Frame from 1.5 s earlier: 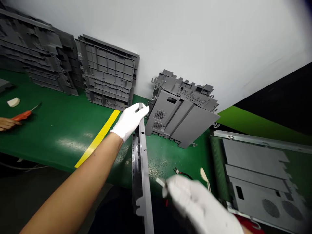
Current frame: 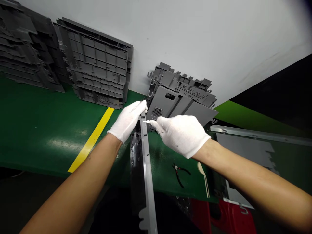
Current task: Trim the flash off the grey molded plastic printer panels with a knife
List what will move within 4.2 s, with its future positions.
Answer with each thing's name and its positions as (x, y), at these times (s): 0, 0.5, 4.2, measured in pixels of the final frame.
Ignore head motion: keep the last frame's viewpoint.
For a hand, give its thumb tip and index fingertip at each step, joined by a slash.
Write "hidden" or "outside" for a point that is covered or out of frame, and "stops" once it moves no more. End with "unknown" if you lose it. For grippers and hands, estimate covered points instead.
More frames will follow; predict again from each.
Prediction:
grey plastic printer panel: (143, 177) (144, 177) (113, 156)
small trimming knife: (151, 123) (151, 124) (171, 104)
left hand: (147, 103)/(148, 112) (147, 102)/(148, 113) (119, 147)/(115, 137)
right hand: (152, 123)/(164, 129) (153, 125)/(165, 130) (162, 117)/(157, 110)

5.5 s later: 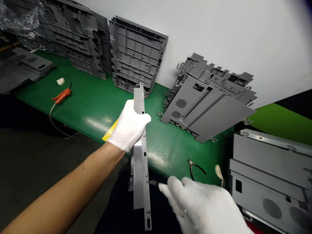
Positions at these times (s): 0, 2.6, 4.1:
grey plastic printer panel: (140, 159) (137, 140) (133, 140)
small trimming knife: (156, 185) hidden (144, 88)
left hand: (149, 117)/(142, 109) (145, 85)/(135, 83) (141, 72)/(140, 85)

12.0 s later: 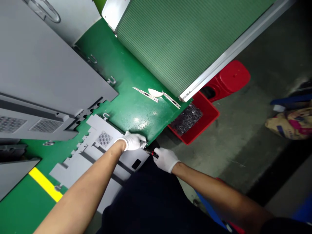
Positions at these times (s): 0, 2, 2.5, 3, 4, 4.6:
grey plastic printer panel: (100, 162) hidden (96, 167) (95, 166) (95, 165) (95, 162)

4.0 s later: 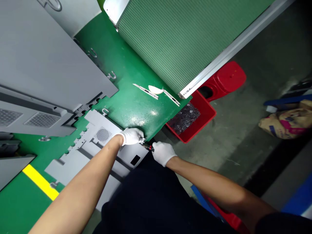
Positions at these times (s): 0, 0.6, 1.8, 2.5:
black and red cutting pliers: (149, 148) (154, 147) (118, 125) (117, 124)
left hand: (143, 141)/(142, 142) (162, 122)/(162, 113) (115, 113)/(115, 117) (116, 114)/(115, 118)
right hand: (154, 150)/(155, 149) (154, 149)/(156, 151) (112, 128)/(124, 132) (114, 125)/(125, 131)

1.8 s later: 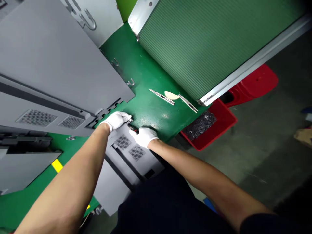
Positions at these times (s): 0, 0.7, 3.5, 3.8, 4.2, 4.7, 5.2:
grey plastic printer panel: (119, 166) (115, 166) hidden (115, 157) (122, 156) (132, 154) (133, 155)
black and red cutting pliers: (135, 129) (133, 128) (173, 126) (174, 141) (169, 146) (169, 144) (169, 141)
right hand: (129, 132)/(139, 136) (131, 129)/(140, 135) (174, 128)/(175, 138) (175, 142)/(179, 152) (169, 148)/(173, 152) (169, 145)/(173, 149) (168, 145)/(175, 146)

